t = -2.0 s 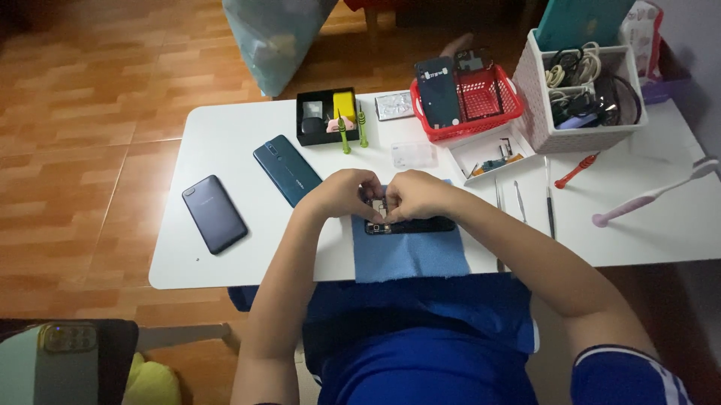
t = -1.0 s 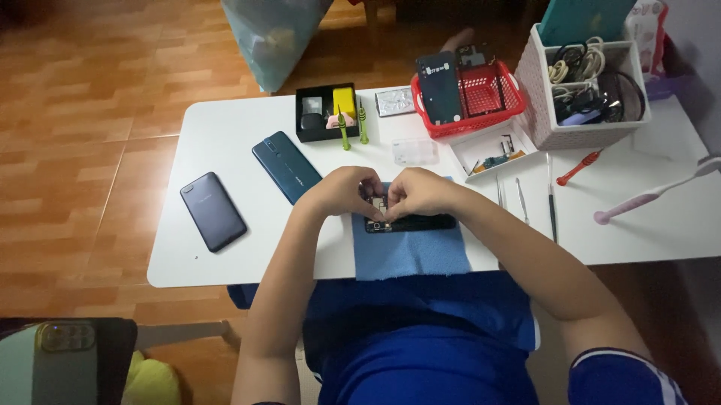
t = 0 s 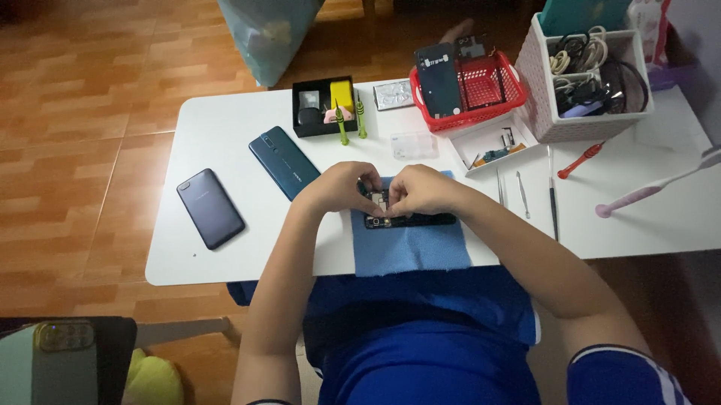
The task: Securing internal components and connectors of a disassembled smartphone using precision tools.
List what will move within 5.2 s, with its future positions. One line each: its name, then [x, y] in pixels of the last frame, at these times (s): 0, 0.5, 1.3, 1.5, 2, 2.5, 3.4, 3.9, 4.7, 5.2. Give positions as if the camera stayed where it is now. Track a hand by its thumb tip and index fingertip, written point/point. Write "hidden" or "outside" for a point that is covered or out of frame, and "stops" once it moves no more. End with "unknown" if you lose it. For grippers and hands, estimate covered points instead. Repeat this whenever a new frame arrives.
right hand: [393, 214]/[392, 212] [392, 214]/[391, 211] [392, 215]/[393, 213] [390, 216]/[392, 216] [385, 215]/[397, 209] [427, 206]/[429, 195] [434, 198]/[446, 195] [447, 167]/[457, 170] [493, 143]/[490, 136] [498, 140]/[505, 130]

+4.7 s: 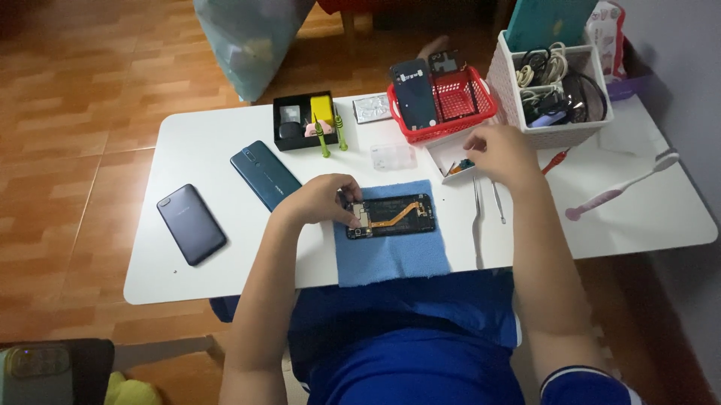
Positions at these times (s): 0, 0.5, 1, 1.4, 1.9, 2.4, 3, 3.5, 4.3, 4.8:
small teal circuit board: [464, 164] [464, 164] [465, 162] [462, 159] [462, 156] [461, 160] [431, 187] [428, 201] [425, 207] [424, 207]
right hand: [468, 152]/[466, 146] [473, 150]/[479, 140] [476, 151]/[473, 143] [474, 161]/[462, 158] [459, 173]/[466, 165] [460, 158]/[455, 149] [437, 184]/[433, 176] [438, 198]/[434, 192] [433, 199]/[430, 193] [429, 200]/[430, 197]

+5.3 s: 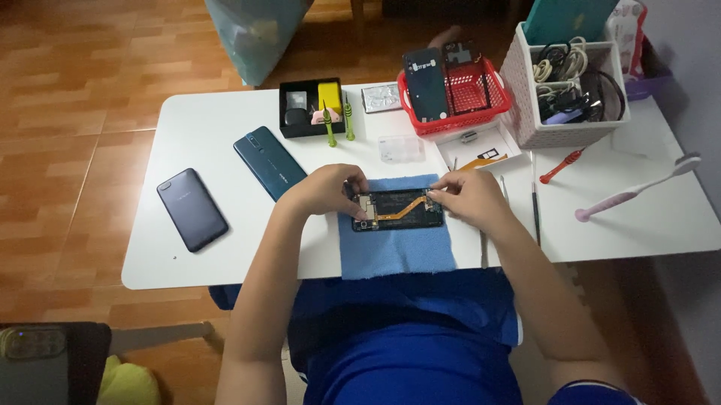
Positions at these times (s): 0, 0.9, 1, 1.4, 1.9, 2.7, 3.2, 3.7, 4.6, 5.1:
wide orange flex cable: [482, 162] [482, 162] [482, 162] [482, 162] [482, 162] [482, 162] [482, 162] [482, 162] [468, 178] [464, 143]
right hand: [436, 196]/[434, 190] [435, 202]/[438, 201] [435, 203]/[439, 202] [436, 207]/[442, 205] [440, 211]/[439, 206] [441, 213]/[434, 205] [434, 213]/[434, 213] [474, 172]/[471, 165] [471, 173]/[475, 173] [467, 134]/[466, 135]

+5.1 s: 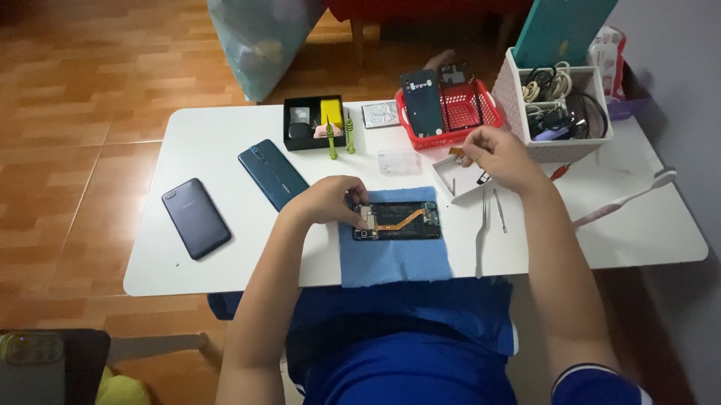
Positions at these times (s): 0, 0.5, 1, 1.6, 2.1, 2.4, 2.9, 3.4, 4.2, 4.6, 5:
wide orange flex cable: [461, 153] [404, 182] [384, 212] [387, 218] [388, 217] [388, 217] [392, 217] [403, 212] stops
left hand: [362, 229]/[363, 201] [369, 197]/[370, 189] [366, 200]/[367, 195] [373, 218]/[368, 198] [373, 219]/[368, 197] [374, 219]/[367, 196] [378, 219]/[373, 206] [377, 218]/[367, 210] [377, 219]/[367, 210] [379, 218]/[369, 209] [378, 216]/[370, 203]
right hand: [462, 149]/[462, 150] [405, 185]/[398, 179] [387, 211]/[382, 209] [392, 215]/[387, 215] [392, 216]/[388, 216] [391, 217]/[388, 217] [393, 209]/[388, 207] [419, 198]/[416, 195] [420, 201]/[418, 199] stops

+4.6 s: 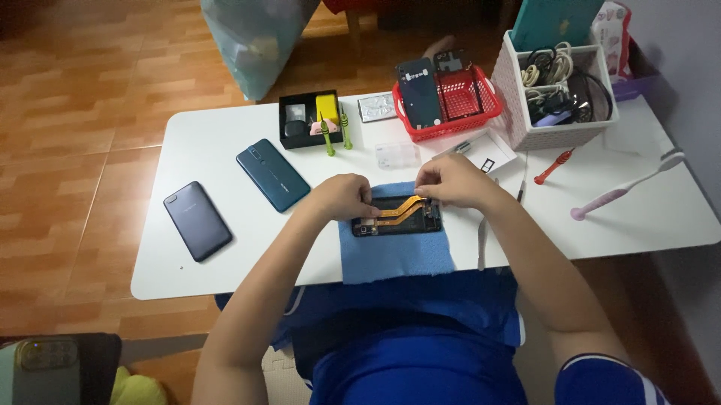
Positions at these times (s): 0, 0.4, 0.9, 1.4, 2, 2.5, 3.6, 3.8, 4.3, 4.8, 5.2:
wide orange flex cable: [403, 207] [402, 208] [402, 208] [402, 209] [401, 210] [383, 216] hidden hidden [403, 209] stops
left hand: [379, 212]/[368, 204] [378, 211]/[370, 198] [378, 212]/[369, 204] [378, 213]/[369, 204] [368, 208]/[366, 203] [366, 221]/[365, 204] [370, 229]/[367, 208] [370, 227]/[369, 208] [371, 233]/[368, 210] stops
right hand: [419, 194]/[418, 192] [420, 195]/[419, 192] [422, 196]/[423, 193] [425, 203]/[427, 200] [421, 202]/[431, 196] [369, 211]/[383, 189] [370, 211]/[379, 195] [369, 210]/[377, 194] [464, 158]/[475, 145] [484, 169]/[485, 155] [475, 160]/[475, 152]

